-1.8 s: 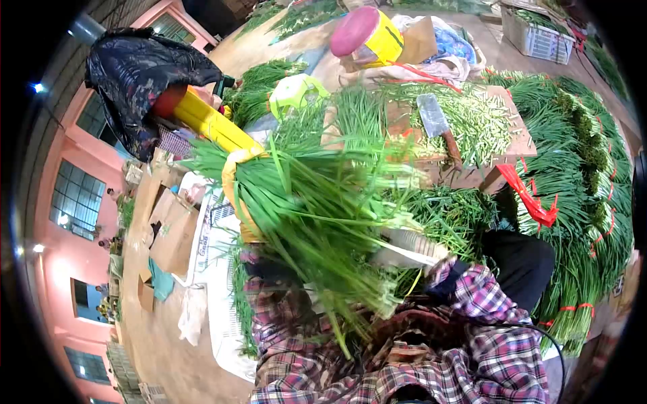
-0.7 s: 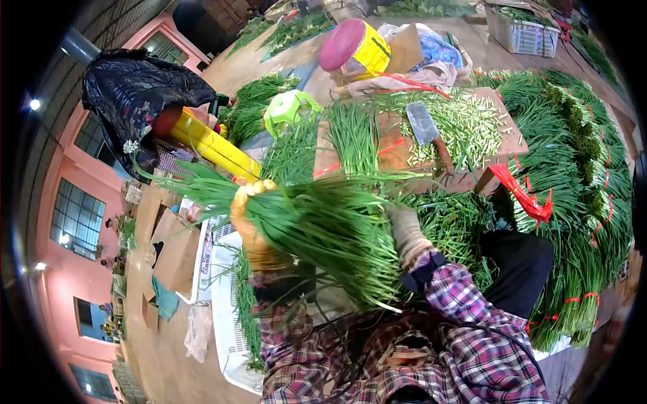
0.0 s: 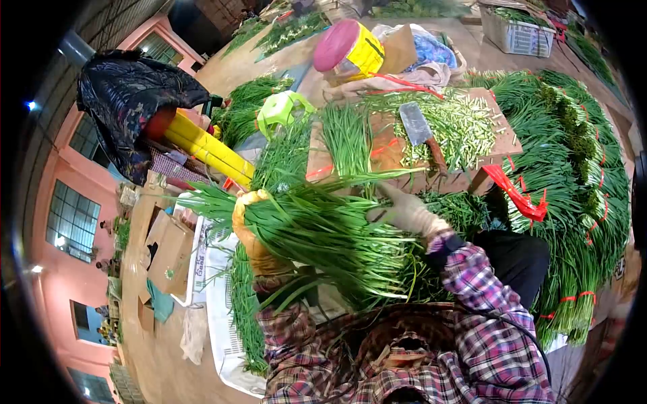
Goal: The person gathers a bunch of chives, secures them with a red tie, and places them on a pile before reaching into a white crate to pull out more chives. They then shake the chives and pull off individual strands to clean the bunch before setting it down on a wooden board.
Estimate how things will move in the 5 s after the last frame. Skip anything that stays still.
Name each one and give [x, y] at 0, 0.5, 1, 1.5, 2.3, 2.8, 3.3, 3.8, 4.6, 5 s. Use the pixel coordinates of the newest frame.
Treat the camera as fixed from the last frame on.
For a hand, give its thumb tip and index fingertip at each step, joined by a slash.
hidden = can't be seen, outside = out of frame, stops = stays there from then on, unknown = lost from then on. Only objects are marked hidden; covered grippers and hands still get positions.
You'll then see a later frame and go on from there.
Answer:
large loose bunch of green chives: [308, 230] [301, 242] [284, 252] [268, 231] [284, 235] [275, 232] [287, 226] [276, 233] [288, 227] [290, 226]
left hand: [260, 203]/[260, 195] [232, 221]/[236, 210] [210, 209]/[220, 201] [198, 210]/[203, 203] [228, 198]/[230, 192] [216, 203]/[218, 198] [222, 194]/[225, 188] [209, 204]/[217, 198] [223, 204]/[230, 201] [231, 197]/[237, 196]
right hand: [372, 211]/[380, 186] [433, 206]/[436, 207] [362, 268]/[353, 257] [420, 249]/[423, 227] [367, 281]/[364, 274] [436, 244]/[435, 228] [355, 262]/[358, 243] [399, 266]/[401, 265] [425, 187]/[421, 191] [356, 231]/[354, 210]

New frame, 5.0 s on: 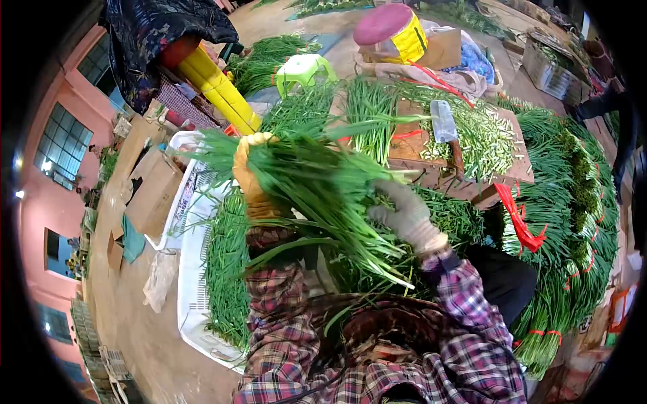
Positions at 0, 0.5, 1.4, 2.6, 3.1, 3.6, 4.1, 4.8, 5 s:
large loose bunch of green chives: [308, 187] [307, 183] [314, 188] [305, 193] [305, 199] [308, 200] [312, 195] [303, 195] [317, 196]
left hand: [250, 139]/[257, 139] [252, 140]/[258, 139] [256, 143]/[260, 137] [240, 154]/[244, 145] [251, 164]/[250, 154] [246, 161]/[249, 152] [258, 157]/[262, 150] [256, 162]/[263, 155] [261, 156]/[267, 148]
right hand: [379, 210]/[381, 187] [349, 251]/[357, 208] [373, 205]/[377, 192] [414, 226]/[417, 208] [415, 218]/[414, 219] [397, 222]/[394, 212] [385, 239]/[377, 222] [436, 230]/[433, 224] [393, 226]/[387, 219]

